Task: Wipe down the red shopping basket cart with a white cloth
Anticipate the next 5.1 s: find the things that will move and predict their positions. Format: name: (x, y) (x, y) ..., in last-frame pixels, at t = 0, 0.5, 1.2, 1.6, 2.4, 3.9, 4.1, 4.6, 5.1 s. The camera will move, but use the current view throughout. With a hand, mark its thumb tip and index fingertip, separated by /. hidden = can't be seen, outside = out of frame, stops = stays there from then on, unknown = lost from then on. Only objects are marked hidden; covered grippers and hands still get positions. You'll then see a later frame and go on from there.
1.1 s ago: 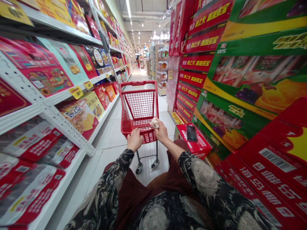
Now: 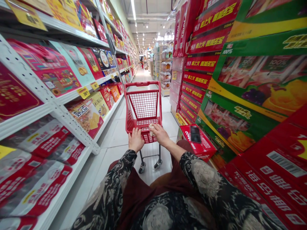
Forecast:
red shopping basket cart: (143, 114) (144, 114) (144, 114) (145, 115) (146, 110) (147, 108) stops
white cloth: (152, 130) (153, 129) (151, 130) (147, 131) (158, 125) (154, 125) (153, 129) (149, 124) (146, 127)
left hand: (142, 139)/(140, 130) (142, 139)/(141, 129) (143, 139)/(142, 129) (144, 139)/(143, 129) (145, 133)/(143, 124) (143, 130)/(143, 120) (143, 131)/(143, 120) (138, 133)/(138, 121) (136, 132)/(139, 121)
right hand: (154, 132)/(149, 129) (156, 131)/(151, 128) (154, 133)/(149, 130) (152, 134)/(147, 130) (159, 130)/(155, 127) (157, 129)/(153, 124) (155, 133)/(151, 130) (149, 130)/(145, 127) (147, 134)/(143, 131)

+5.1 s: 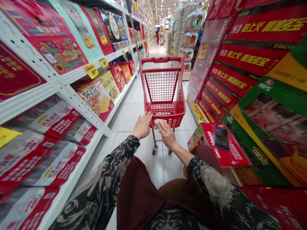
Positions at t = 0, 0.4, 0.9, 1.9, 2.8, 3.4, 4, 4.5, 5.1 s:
red shopping basket cart: (164, 98) (163, 98) (163, 99) (161, 100) (160, 102) (160, 106) stops
white cloth: (159, 123) (156, 128) (160, 124) (167, 128) (173, 116) (165, 125) (177, 123) (173, 123) (163, 130)
left hand: (148, 128)/(152, 114) (145, 127)/(152, 113) (148, 126)/(152, 115) (153, 128)/(157, 116) (154, 133)/(156, 120) (155, 139)/(156, 125) (153, 137)/(152, 122) (152, 138)/(152, 123) (155, 138)/(153, 124)
right hand: (160, 130)/(155, 126) (155, 134)/(150, 131) (164, 129)/(160, 125) (175, 132)/(170, 127) (179, 119)/(173, 115) (168, 128)/(161, 122) (184, 125)/(177, 120) (174, 130)/(170, 123) (166, 132)/(160, 126)

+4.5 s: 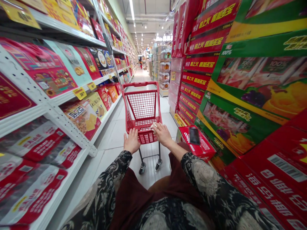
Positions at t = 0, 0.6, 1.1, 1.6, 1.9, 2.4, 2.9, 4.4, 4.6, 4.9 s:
red shopping basket cart: (142, 116) (143, 116) (143, 116) (140, 115) (140, 116) (141, 116) (141, 116) (138, 116) stops
white cloth: (154, 127) (146, 132) (153, 126) (135, 125) (149, 131) (144, 132) (139, 133) (147, 131) (150, 130) (146, 130)
left hand: (138, 141)/(137, 130) (141, 141)/(138, 130) (152, 132)/(153, 126) (135, 130)/(135, 124) (147, 133)/(150, 128) (145, 134)/(150, 129) (135, 135)/(140, 130) (144, 136)/(148, 131) (147, 135)/(152, 131) (141, 135)/(146, 131)
right hand: (156, 132)/(152, 127) (149, 134)/(144, 130) (159, 123)/(156, 117) (150, 134)/(147, 126) (153, 134)/(149, 123) (155, 136)/(151, 126) (154, 137)/(151, 127) (159, 134)/(156, 125) (157, 136)/(154, 126) (160, 133)/(158, 124)

